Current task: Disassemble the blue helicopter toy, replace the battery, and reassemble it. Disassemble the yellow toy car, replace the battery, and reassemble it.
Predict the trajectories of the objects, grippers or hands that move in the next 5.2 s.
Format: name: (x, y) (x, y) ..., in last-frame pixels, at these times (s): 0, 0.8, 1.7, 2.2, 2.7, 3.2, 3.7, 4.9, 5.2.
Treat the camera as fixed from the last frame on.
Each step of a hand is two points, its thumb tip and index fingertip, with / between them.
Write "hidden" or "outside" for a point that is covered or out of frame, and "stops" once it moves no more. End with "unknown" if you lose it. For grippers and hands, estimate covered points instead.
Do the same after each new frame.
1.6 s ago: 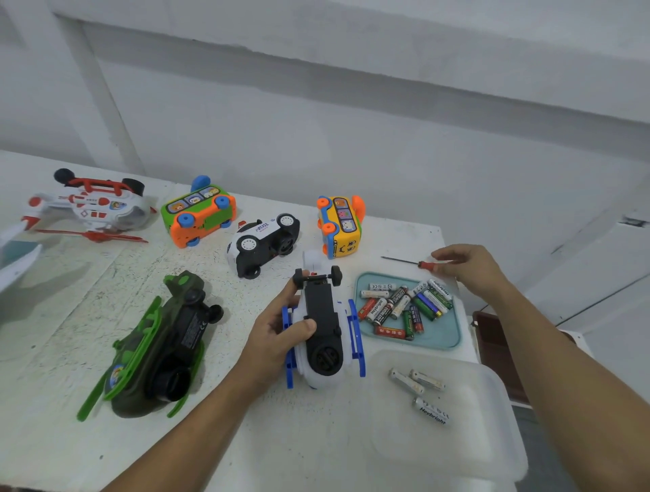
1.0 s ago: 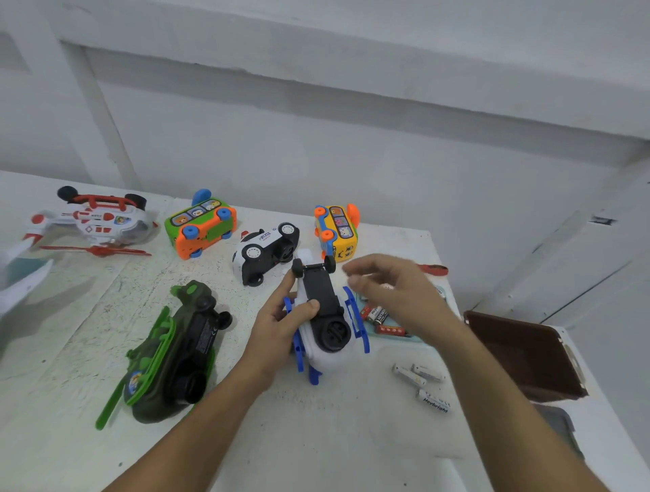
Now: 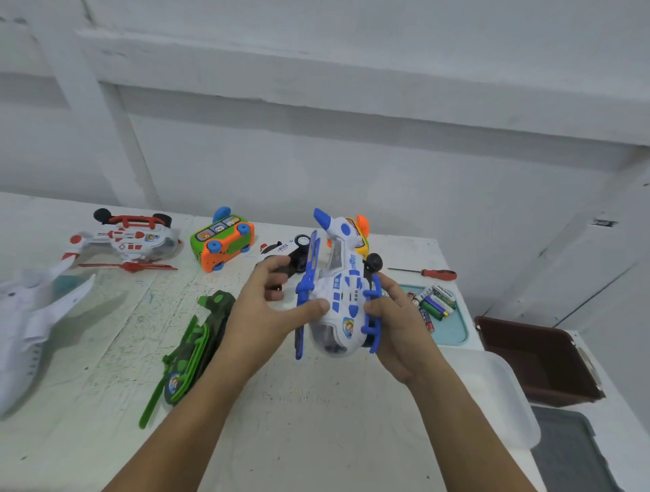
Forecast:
blue and white toy helicopter: (336, 292) (322, 346) (323, 358) stops
red-handled screwdriver: (425, 272) (425, 272) (425, 272) (425, 272) (425, 272) (425, 272) (425, 272) (432, 262) (444, 204)
yellow toy car with blue base: (357, 233) (357, 233) (357, 233) (357, 233) (351, 242) (364, 217) (378, 194) (378, 225) (378, 223)
yellow battery cover: hidden hidden hidden hidden hidden hidden (378, 179) (378, 211) (377, 209)
left hand: (329, 304)/(295, 259) (310, 343)/(311, 315) (325, 351)/(310, 317) (334, 270)/(326, 260) (342, 246)/(345, 253) (358, 223)/(351, 219) (372, 203)/(365, 175) (375, 232)/(368, 204) (375, 229)/(368, 203)
right hand: (355, 308)/(356, 272) (333, 338)/(332, 321) (341, 339)/(340, 318) (362, 290)/(354, 283) (364, 240)/(367, 234) (377, 227)/(379, 221) (393, 202)/(379, 201) (440, 275)/(443, 272) (452, 219)/(459, 213)

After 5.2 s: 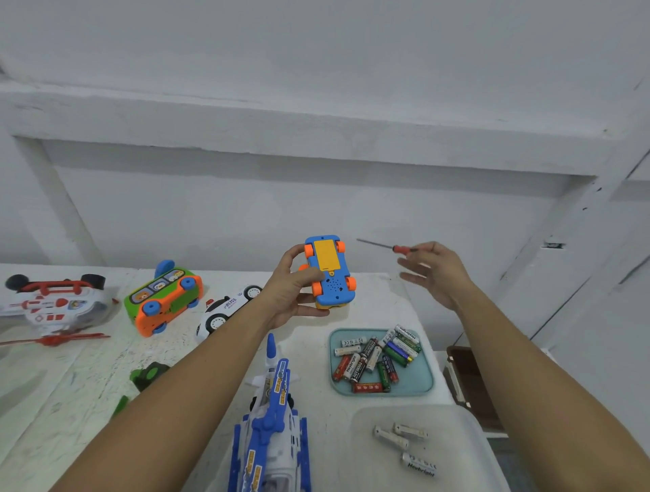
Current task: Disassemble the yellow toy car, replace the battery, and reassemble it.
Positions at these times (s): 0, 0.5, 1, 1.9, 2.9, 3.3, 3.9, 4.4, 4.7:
red-handled screwdriver: (394, 248) (381, 213) (357, 217) (339, 219) (331, 219) (334, 217) (342, 219) (366, 208) (383, 211)
yellow toy car with blue base: (329, 271) (329, 263) (327, 263) (327, 264) (326, 262) (327, 261) (330, 262) (340, 260) (348, 259)
yellow battery cover: (327, 256) (325, 246) (321, 246) (322, 247) (321, 244) (323, 242) (323, 242) (334, 239) (341, 238)
left hand: (326, 278)/(317, 250) (324, 269)/(313, 242) (322, 266)/(310, 243) (323, 267)/(310, 244) (321, 262)/(307, 241) (323, 261)/(309, 238) (323, 260)/(309, 239) (335, 256)/(321, 238) (342, 256)/(329, 237)
right hand: (405, 260)/(412, 253) (385, 207)/(386, 190) (360, 209)/(366, 170) (341, 210)/(343, 180) (346, 195)/(330, 169) (351, 197)/(331, 166) (340, 203)/(335, 164) (368, 193)/(354, 147) (372, 195)/(368, 147)

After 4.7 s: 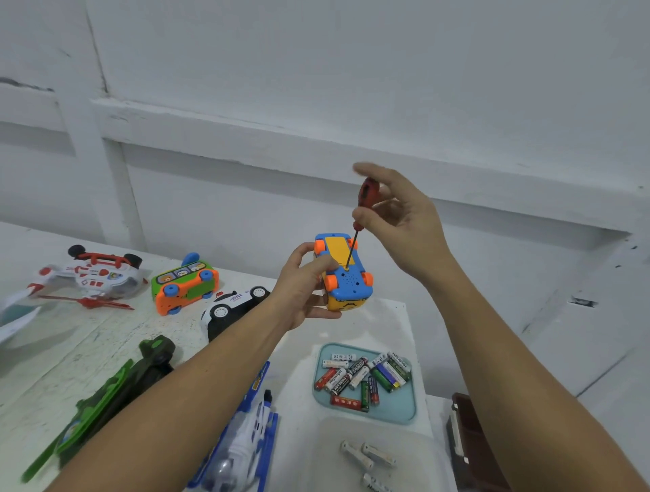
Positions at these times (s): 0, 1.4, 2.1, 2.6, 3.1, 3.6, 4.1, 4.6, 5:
red-handled screwdriver: (360, 221) (401, 228) (406, 241) (410, 246) (387, 238) (385, 266) (413, 307) (413, 329) (449, 289)
yellow toy car with blue base: (342, 271) (353, 272) (353, 270) (352, 268) (352, 268) (349, 281) (341, 291) (356, 313) (365, 360)
yellow battery cover: (338, 251) (349, 250) (350, 247) (348, 245) (359, 248) (361, 266) (390, 313) (392, 338) (388, 342)
green battery: hidden hidden hidden hidden hidden hidden (351, 274) (371, 298) (379, 345)
red battery: hidden hidden hidden hidden hidden hidden (339, 273) (353, 296) (361, 340)
left hand: (336, 266)/(329, 248) (346, 264)/(340, 253) (349, 259)/(342, 259) (346, 255)/(337, 254) (354, 262)/(339, 240) (356, 281)/(339, 253) (344, 289)/(327, 266) (351, 318)/(342, 281) (359, 369)/(352, 318)
right hand: (360, 210)/(356, 167) (387, 234)/(421, 193) (393, 248)/(427, 217) (394, 247)/(435, 223) (366, 257)/(378, 224) (368, 276)/(372, 250) (403, 317)/(402, 285) (407, 340)/(400, 308) (437, 280)/(438, 284)

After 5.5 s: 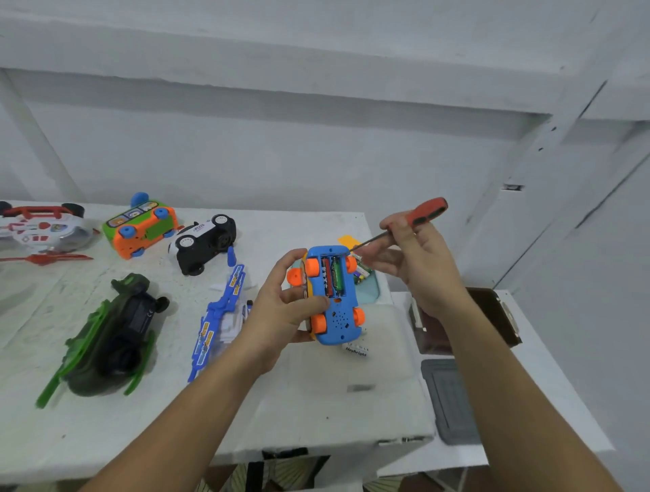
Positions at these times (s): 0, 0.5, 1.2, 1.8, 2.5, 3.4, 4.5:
red-handled screwdriver: (402, 223) (400, 246) (423, 265) (396, 291) (399, 311) (431, 295) (317, 232)
yellow toy car with blue base: (333, 294) (332, 308) (330, 312) (332, 302) (340, 312) (324, 309) (264, 192)
green battery: (337, 276) (344, 284) (371, 349) stops
red battery: (328, 277) (334, 285) (334, 282) (334, 279) (341, 286) (368, 359) (368, 359)
left hand: (327, 303)/(315, 254) (328, 316)/(321, 264) (333, 318)/(328, 261) (327, 304)/(314, 261) (333, 310)/(323, 270) (330, 311)/(319, 254) (256, 193)/(241, 162)
right hand: (393, 216)/(381, 227) (392, 237)/(381, 248) (415, 252)/(409, 268) (396, 278)/(377, 287) (390, 304)/(376, 307) (432, 282)/(415, 292) (318, 240)/(318, 232)

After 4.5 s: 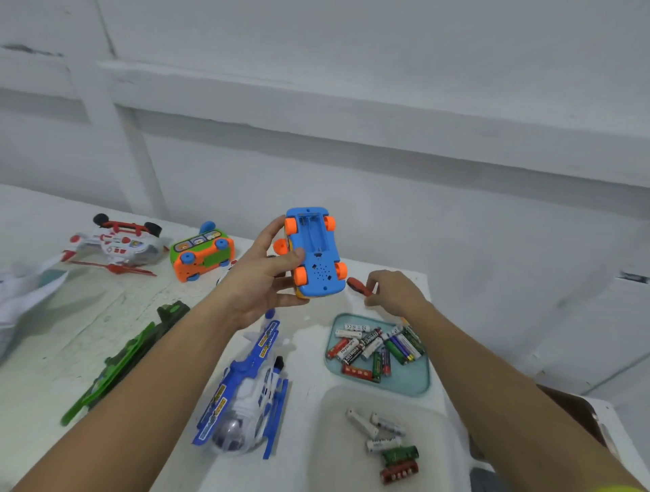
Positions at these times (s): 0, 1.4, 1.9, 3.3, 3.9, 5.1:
red-handled screwdriver: (368, 293) (341, 291) stops
yellow toy car with blue base: (314, 252) (289, 254) (289, 247) (300, 246) (300, 251) (311, 253)
white battery: (356, 328) (358, 319) (295, 231) (300, 231) (300, 236) (312, 237)
white battery: (348, 334) (348, 334) (348, 334) (344, 333) (343, 331) (318, 238)
left hand: (305, 252)/(297, 216) (278, 255)/(279, 220) (281, 250)/(278, 211) (290, 248)/(288, 216) (291, 253)/(289, 219) (301, 255)/(299, 219)
right hand: (367, 302)/(369, 293) (365, 319)/(359, 318) (295, 230)/(298, 229) (348, 335)/(355, 333) (354, 330)/(353, 332) (316, 222)/(315, 217)

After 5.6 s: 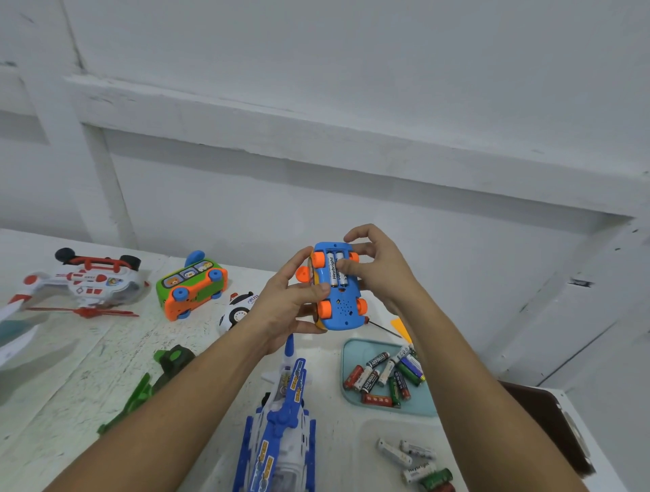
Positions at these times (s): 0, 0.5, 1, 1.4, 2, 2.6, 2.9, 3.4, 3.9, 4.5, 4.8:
red-handled screwdriver: (374, 324) (374, 324) (374, 324) (374, 324) (374, 324) (374, 324) (374, 324) (374, 324) (371, 259) (373, 226) (378, 227)
yellow battery cover: (401, 329) (401, 329) (407, 325) (394, 247) (355, 266) (352, 266) (350, 266) (335, 263) (326, 258) stops
left hand: (330, 288)/(318, 249) (336, 289)/(324, 254) (336, 286)/(326, 250) (341, 288)/(326, 249) (342, 291)/(324, 248) (344, 288)/(330, 254) (347, 284)/(333, 259) (329, 279)/(317, 260) (320, 276)/(310, 258) (326, 273)/(315, 259) (329, 273)/(319, 258)
right hand: (337, 262)/(344, 242) (396, 291)/(396, 290) (413, 331)/(423, 327) (386, 252)/(392, 251) (354, 266)/(361, 264) (350, 264)/(364, 265) (349, 268)/(366, 273) (367, 298)/(366, 296) (368, 262)/(369, 253) (367, 228)/(375, 213) (374, 225)/(381, 212)

